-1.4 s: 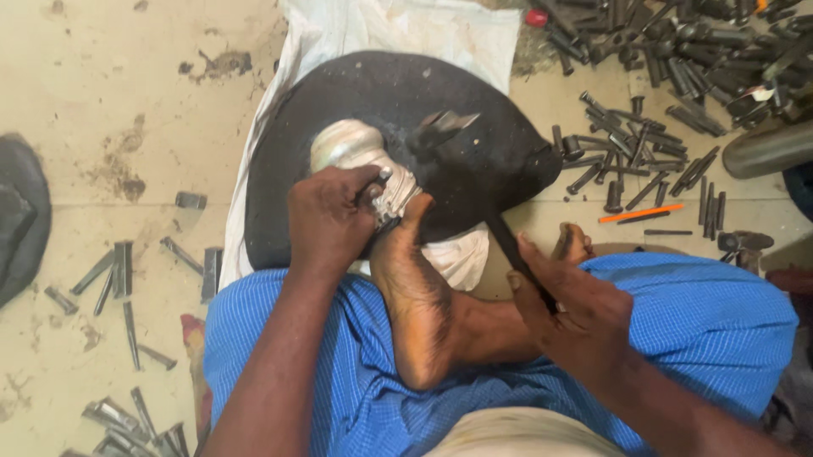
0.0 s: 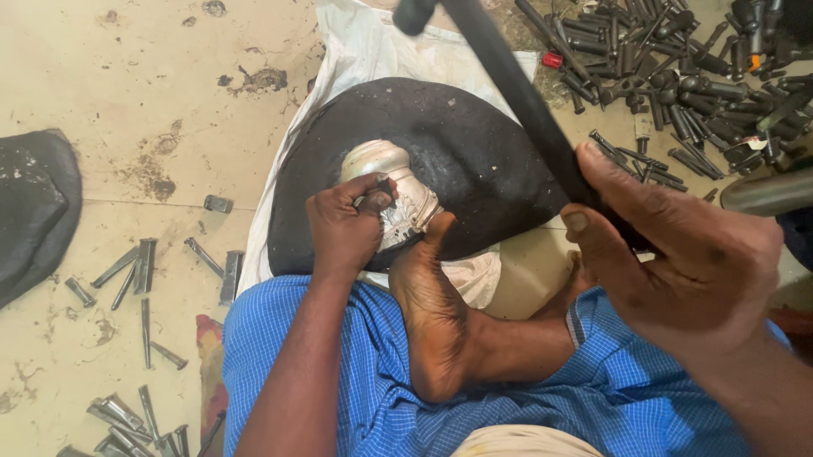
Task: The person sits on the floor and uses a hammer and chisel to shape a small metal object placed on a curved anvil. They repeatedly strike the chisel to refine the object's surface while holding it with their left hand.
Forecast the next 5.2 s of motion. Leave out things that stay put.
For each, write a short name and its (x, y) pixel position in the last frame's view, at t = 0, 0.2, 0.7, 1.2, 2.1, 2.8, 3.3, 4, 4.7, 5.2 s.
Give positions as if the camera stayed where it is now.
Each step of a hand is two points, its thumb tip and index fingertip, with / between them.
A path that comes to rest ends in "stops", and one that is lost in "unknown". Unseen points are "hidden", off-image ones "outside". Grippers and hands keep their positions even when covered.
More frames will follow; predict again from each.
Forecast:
black long-handled hammer: (533, 108) (456, 194) (471, 187) (465, 218) (481, 236) (480, 240) (498, 217) (453, 203) (469, 212) (472, 228)
small steel chisel: (382, 192) (384, 189) (388, 194) (389, 195) (396, 195) (399, 199) (380, 190) (381, 191) (390, 194) (392, 195)
right hand: (564, 224)/(578, 172) (505, 236)/(495, 186) (516, 257)/(503, 209) (524, 273)/(514, 224) (521, 297)/(519, 255) (517, 301)/(520, 260) (529, 286)/(534, 245) (507, 249)/(496, 195) (517, 280)/(508, 230) (523, 286)/(523, 245)

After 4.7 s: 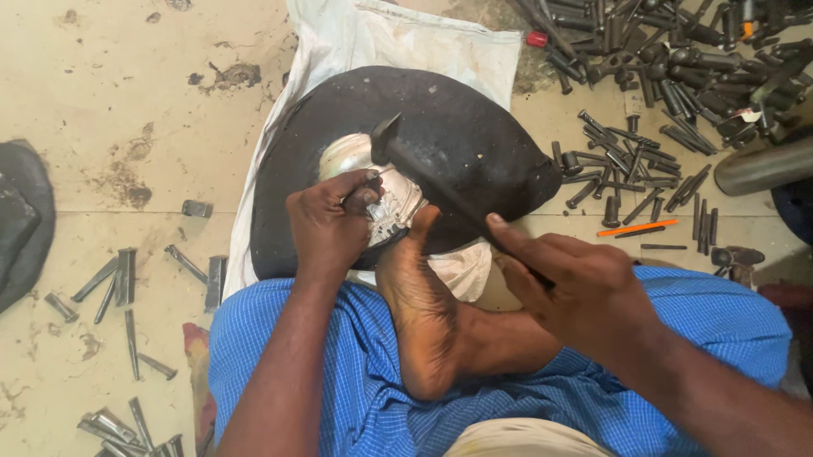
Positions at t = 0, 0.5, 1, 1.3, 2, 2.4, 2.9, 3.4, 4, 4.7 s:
black long-handled hammer: (455, 203) (459, 220) (493, 205) (497, 206) (522, 100) (472, 168) (462, 203) (479, 202) (470, 190) (487, 207)
small steel chisel: (375, 188) (377, 189) (380, 189) (356, 171) (366, 186) (368, 187) (374, 188) (365, 185) (370, 188) (376, 187)
right hand: (507, 270)/(495, 220) (513, 276)/(511, 234) (516, 274)/(521, 237) (524, 273)/(529, 233) (555, 206)/(573, 151) (510, 242)/(501, 189) (510, 267)/(503, 218) (521, 263)/(523, 220) (512, 258)/(509, 210) (517, 274)/(516, 234)

